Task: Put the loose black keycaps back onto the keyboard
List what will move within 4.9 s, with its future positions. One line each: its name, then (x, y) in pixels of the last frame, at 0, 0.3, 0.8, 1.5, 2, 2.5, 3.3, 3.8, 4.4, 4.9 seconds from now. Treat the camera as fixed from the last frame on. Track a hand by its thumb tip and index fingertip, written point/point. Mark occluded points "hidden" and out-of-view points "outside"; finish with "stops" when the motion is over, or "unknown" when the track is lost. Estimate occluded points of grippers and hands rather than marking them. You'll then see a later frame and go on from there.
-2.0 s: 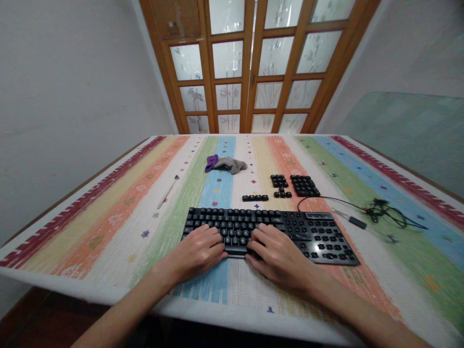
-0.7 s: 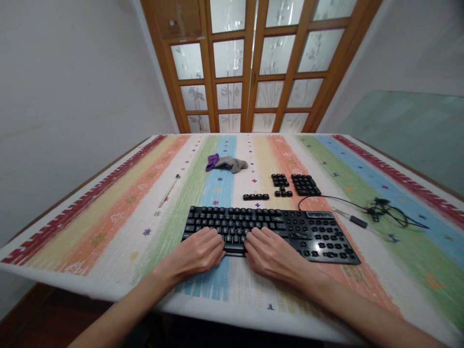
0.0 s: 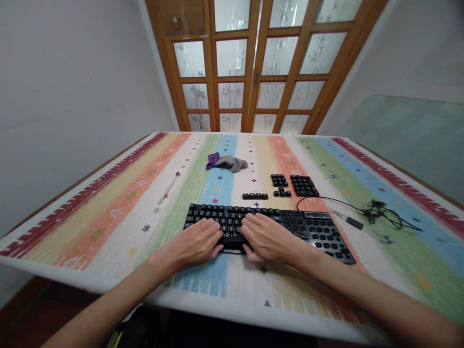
long black spacebar keycap: (228, 241) (230, 236) (228, 236) (239, 223) (232, 237) (227, 239) (226, 243) stops
left hand: (221, 241)/(219, 241) (221, 242)/(219, 238) (216, 241)/(218, 238) (203, 243)/(208, 243) (207, 243)/(212, 245) (207, 243)/(205, 244) (207, 243)/(211, 242) (209, 244)/(212, 245) (211, 246)/(217, 244) (211, 246)/(217, 244)
right hand: (244, 243)/(245, 240) (245, 235)/(244, 234) (248, 235)/(248, 236) (260, 227)/(259, 231) (255, 234)/(255, 240) (252, 241)/(251, 242) (248, 247)/(245, 245) stops

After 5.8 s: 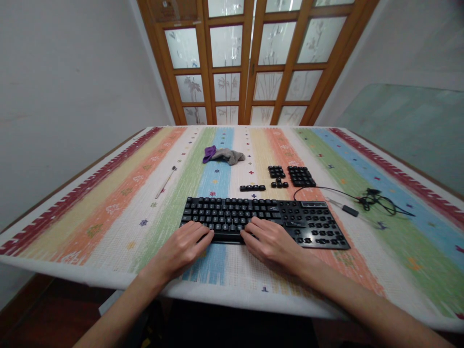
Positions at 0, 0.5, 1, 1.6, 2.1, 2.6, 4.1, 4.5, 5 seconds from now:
right hand: (247, 236)/(246, 240) (247, 236)/(247, 241) (247, 238)/(246, 241) (247, 240)/(248, 244) (248, 237)/(246, 240) (247, 236)/(244, 237) (244, 238)/(243, 236) (246, 238)/(243, 238) (245, 244)/(247, 250)

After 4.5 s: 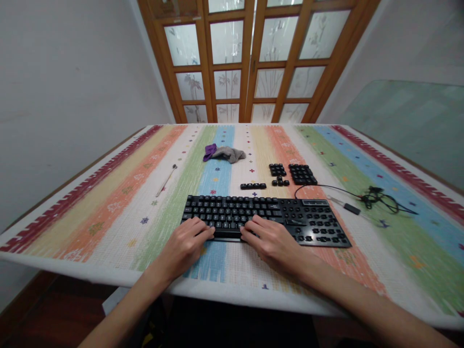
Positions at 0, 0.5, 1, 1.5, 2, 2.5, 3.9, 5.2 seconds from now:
left hand: (208, 234)/(216, 235) (210, 237)/(217, 238) (220, 246)/(219, 238) (216, 243)/(225, 237) (215, 241)/(226, 238) (222, 239)/(224, 235) (219, 236)/(223, 234) (223, 237)/(224, 235)
right hand: (246, 236)/(243, 236) (245, 241)/(248, 248) (238, 247)/(243, 249) (245, 243)/(238, 238) (243, 237)/(240, 239) (243, 236)/(243, 239) (238, 242)/(241, 245) (237, 241)/(241, 244)

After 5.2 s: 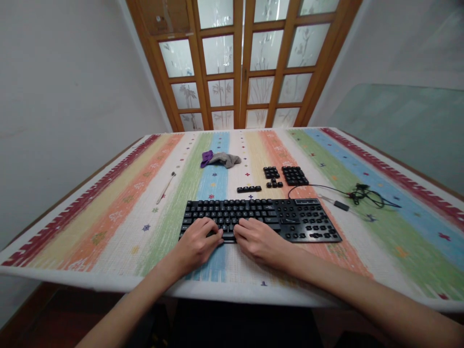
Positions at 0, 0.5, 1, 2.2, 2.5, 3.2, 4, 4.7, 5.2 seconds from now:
long black spacebar keycap: (222, 237) (222, 236) (221, 236) (220, 224) (223, 222) (224, 227) (226, 225) (226, 224) (224, 221)
left hand: (222, 238)/(223, 237) (222, 239)/(223, 236) (222, 238)/(223, 232) (204, 238)/(209, 224) (204, 237)/(209, 223) (205, 236)/(211, 222) (208, 232)/(211, 224) (208, 231)/(210, 224) (204, 228)/(207, 220)
right hand: (236, 242)/(240, 245) (236, 236)/(238, 239) (233, 239)/(233, 233) (241, 216)/(237, 218) (242, 214)/(242, 219) (241, 215)/(241, 220) (241, 211)/(242, 218) (243, 212)/(244, 218) (242, 215)/(244, 219)

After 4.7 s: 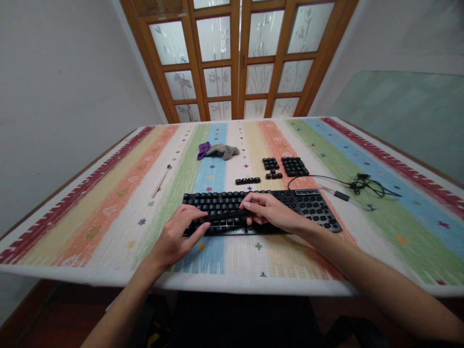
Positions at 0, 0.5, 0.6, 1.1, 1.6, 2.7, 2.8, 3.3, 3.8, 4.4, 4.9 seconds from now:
long black spacebar keycap: (225, 217) (222, 213) (222, 213) (223, 222) (222, 228) (223, 226) (223, 226) (225, 223) (224, 223) (223, 228) (223, 228)
left hand: (206, 224)/(207, 217) (202, 221)/(205, 213) (202, 221)/(205, 212) (203, 226)/(208, 222) (204, 231)/(209, 229) (203, 230)/(211, 225) (202, 232)/(212, 226) (205, 230)/(214, 224) (203, 229)/(212, 223) (204, 232)/(212, 226) (200, 232)/(211, 234)
right hand: (241, 204)/(243, 210) (241, 207)/(242, 212) (240, 208)/(242, 213) (241, 220)/(237, 220) (242, 230)/(236, 227) (242, 227)/(238, 224) (241, 228)/(238, 224) (243, 222)/(240, 223) (243, 225)/(237, 223) (241, 230)/(238, 231) (246, 230)/(237, 234)

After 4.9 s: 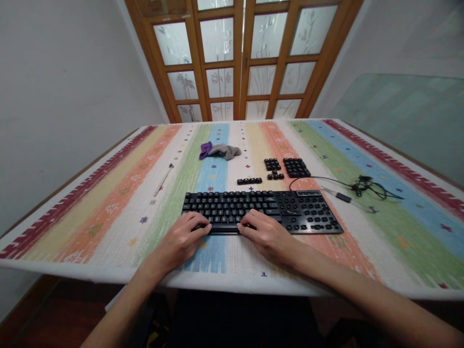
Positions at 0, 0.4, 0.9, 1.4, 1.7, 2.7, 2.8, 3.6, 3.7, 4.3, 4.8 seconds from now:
small black keycap: (240, 182) (240, 182) (240, 182) (240, 182) (240, 182) (240, 182) (240, 182) (240, 182) (239, 181) (249, 196) (253, 224)
left hand: (202, 230)/(213, 233) (209, 235)/(213, 233) (208, 230)/(213, 228) (210, 230)/(213, 229) (209, 231)/(214, 228) (230, 245)/(240, 233) (229, 245)/(240, 232) (237, 187)/(238, 179) (238, 184)/(238, 178) (247, 203)/(249, 198) (252, 229)/(255, 227)
right hand: (247, 230)/(239, 234) (244, 238)/(239, 236) (245, 230)/(244, 232) (246, 229)/(243, 230) (246, 230)/(243, 231) (257, 180)/(253, 177) (254, 181)/(251, 179) (258, 185)/(255, 180) (258, 184)/(255, 179) (261, 194)/(255, 191) (259, 231)/(256, 232)

